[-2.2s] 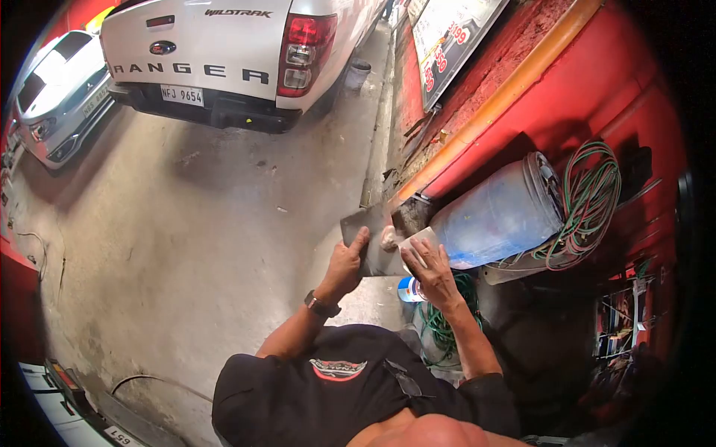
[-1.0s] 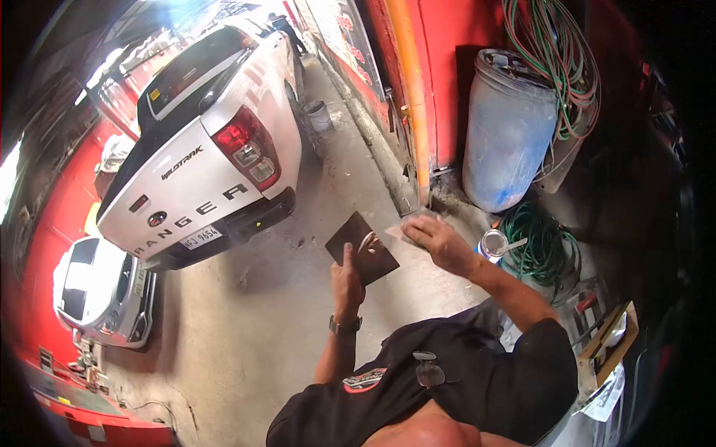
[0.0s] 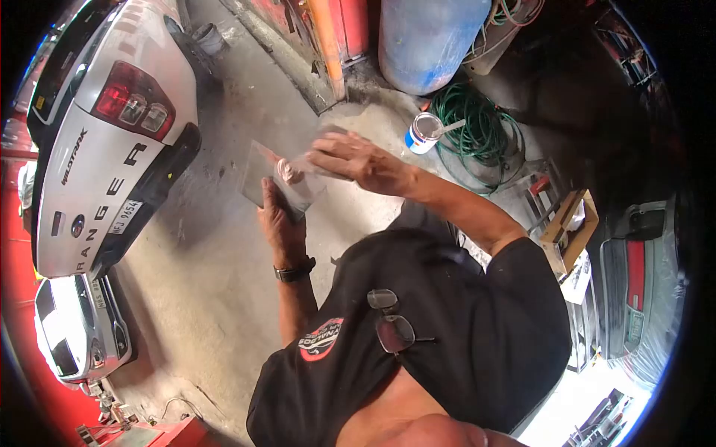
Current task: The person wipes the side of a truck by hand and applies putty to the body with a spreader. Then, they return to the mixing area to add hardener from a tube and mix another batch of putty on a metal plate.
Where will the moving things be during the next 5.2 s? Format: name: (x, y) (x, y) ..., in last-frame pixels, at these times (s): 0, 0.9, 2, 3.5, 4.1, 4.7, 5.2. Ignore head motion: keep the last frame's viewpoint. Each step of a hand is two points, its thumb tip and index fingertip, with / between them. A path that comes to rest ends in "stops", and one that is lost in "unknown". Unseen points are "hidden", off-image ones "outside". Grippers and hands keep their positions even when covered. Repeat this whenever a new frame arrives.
metal mixing plate: (282, 182) (359, 32) (351, 12) (304, 14) (222, 28) (201, 50) (192, 31)
metal putty spreader: (330, 154) (403, 48) (386, 10) outside (258, 12) (200, 21) (205, 9)
left hand: (259, 185)/(267, 169) (355, 28)/(358, 33) (347, 5)/(356, 16) (291, 12)/(309, 23) (214, 28)/(233, 27) (188, 54)/(203, 50) (184, 30)/(200, 37)
right hand: (341, 169)/(314, 157) (409, 34)/(399, 44) (396, 33)/(381, 25) outside (270, 17)/(252, 16) (220, 15)/(199, 16) (213, 14)/(199, 17)

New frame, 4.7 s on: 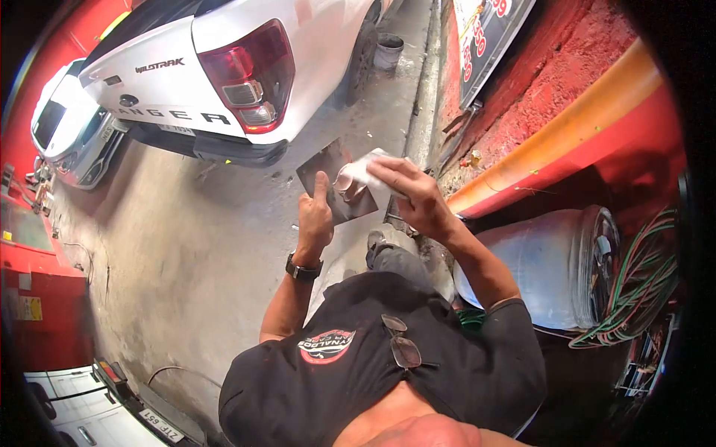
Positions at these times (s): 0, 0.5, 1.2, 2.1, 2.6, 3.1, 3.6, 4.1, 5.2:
metal mixing plate: (337, 183) (356, 135) (353, 77) (366, 81) (369, 81) (365, 81) (379, 80) (373, 83) (386, 61)
metal putty spreader: (367, 172) (397, 118) (408, 78) (432, 61) (417, 97) (410, 113) (419, 74) (436, 74) (415, 67)
left hand: (320, 173)/(338, 182) (350, 125)/(355, 151) (344, 74)/(367, 70) (360, 74)/(364, 84) (359, 68)/(368, 72) (352, 68)/(360, 75) (368, 73)/(381, 74) (367, 73)/(371, 80) (385, 56)/(388, 70)
right hand: (392, 191)/(372, 169) (396, 139)/(381, 124) (415, 98)/(410, 78) (424, 79)/(417, 60) (417, 108)/(408, 93) (411, 127)/(400, 119) (423, 95)/(415, 75) (431, 88)/(423, 71) (413, 78)/(403, 69)

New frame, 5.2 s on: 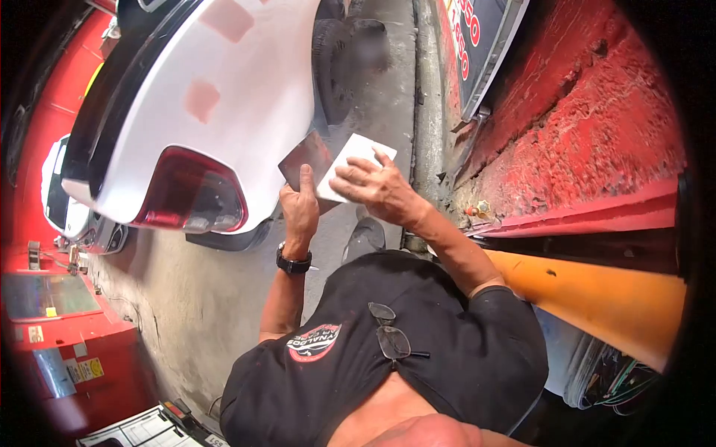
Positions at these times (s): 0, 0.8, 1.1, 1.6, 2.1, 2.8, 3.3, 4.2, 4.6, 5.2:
metal mixing plate: (310, 170) (324, 51) (334, 9) outside outside outside outside outside outside outside
metal putty spreader: (356, 168) (346, 38) (382, 36) outside outside outside outside outside outside outside
left hand: (305, 166)/(319, 181) (318, 45)/(327, 44) (323, 4)/(332, 5) outside outside outside outside outside outside outside
right hand: (355, 191)/(336, 182) (354, 53)/(340, 41) (385, 31)/(383, 32) outside outside outside outside outside outside outside

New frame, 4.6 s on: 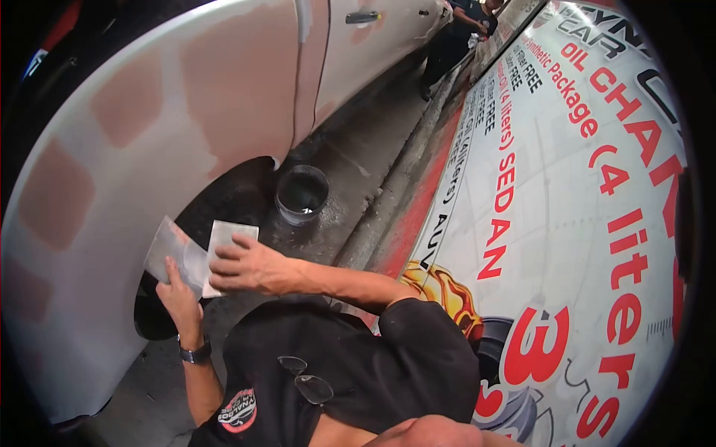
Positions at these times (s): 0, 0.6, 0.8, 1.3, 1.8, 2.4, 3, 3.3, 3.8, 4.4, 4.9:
metal mixing plate: (177, 256) (177, 246) (201, 204) (356, 197) (397, 204) (393, 344) outside outside outside outside outside
metal putty spreader: (229, 255) (208, 226) (273, 211) (393, 208) (407, 232) (371, 385) outside outside outside outside outside
left hand: (165, 255)/(184, 259) (161, 240)/(174, 232) (185, 190)/(201, 185) (358, 183)/(361, 195) (398, 198)/(379, 216) (402, 340)/(405, 349) outside outside outside outside outside
right hand: (239, 285)/(218, 278) (223, 256)/(195, 231) (284, 232)/(259, 211) (390, 219)/(393, 191) (384, 252)/(391, 223) (332, 392)/(370, 385) outside outside outside outside outside

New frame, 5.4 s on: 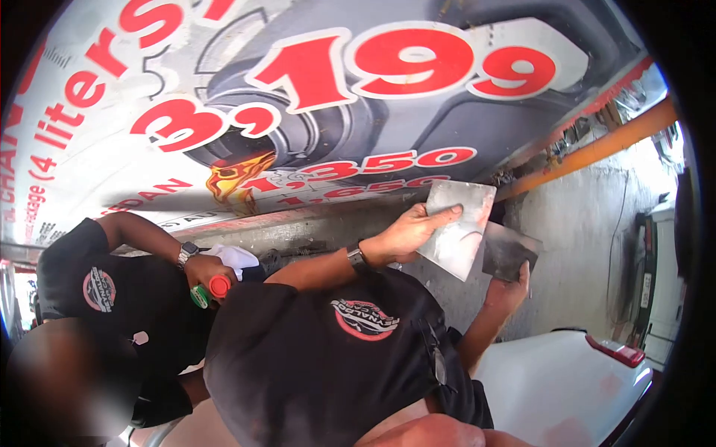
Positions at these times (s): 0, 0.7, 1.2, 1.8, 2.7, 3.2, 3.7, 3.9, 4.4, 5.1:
metal mixing plate: (456, 227) (451, 243) (448, 237) (454, 228) (489, 223) (412, 217) (420, 217) (519, 234) (509, 240) (495, 239)
metal putty spreader: (511, 253) (499, 251) (496, 242) (502, 227) (504, 200) (458, 215) (470, 220) (530, 224) (539, 241) (548, 260)
left hand: (457, 208)/(466, 212) (452, 234)/(461, 232) (451, 225)/(460, 227) (456, 213)/(467, 214) (478, 234)/(471, 234) (433, 243)/(442, 220) (444, 251)/(451, 233) (495, 254)/(490, 252) (503, 241)/(501, 245) (500, 225)/(505, 232)
right hand: (527, 263)/(523, 246) (512, 266)/(495, 237) (505, 274)/(485, 249) (465, 272)/(460, 268) (524, 259)/(505, 231) (512, 258)/(487, 238) (513, 258)/(489, 241) (527, 274)/(504, 253) (547, 286)/(521, 251) (556, 280)/(562, 265)

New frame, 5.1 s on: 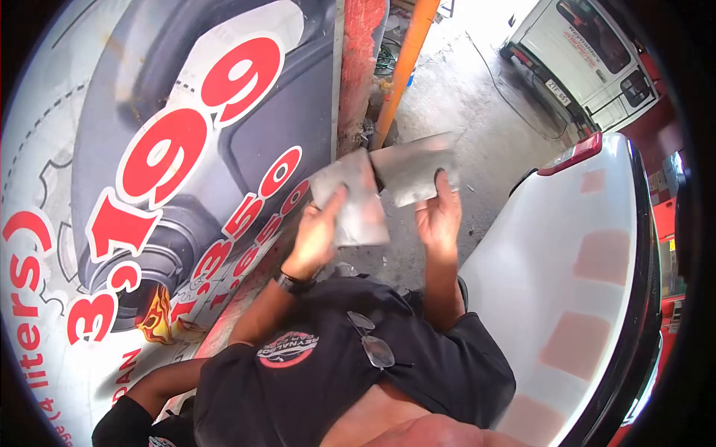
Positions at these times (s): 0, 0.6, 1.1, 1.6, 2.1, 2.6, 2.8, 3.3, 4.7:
metal mixing plate: (350, 201) (324, 189) (293, 175) (311, 181) (318, 180) (318, 184) (321, 188) (320, 186) (339, 213)
metal putty spreader: (416, 169) (391, 173) (358, 211) (383, 179) (374, 186) (386, 178) (366, 190) (362, 201) (376, 209)
left hand: (342, 189)/(355, 188) (320, 181)/(333, 183) (279, 168)/(299, 162) (299, 174)/(312, 164) (310, 175)/(326, 183) (306, 178)/(321, 178) (319, 183)/(327, 201) (292, 172)/(315, 167) (327, 203)/(342, 203)
right hand: (440, 175)/(434, 159) (384, 203)/(367, 183) (365, 239)/(352, 223) (388, 207)/(369, 182) (367, 220)/(348, 194) (392, 205)/(379, 176) (365, 222)/(350, 200) (375, 228)/(365, 209) (385, 221)/(372, 201)

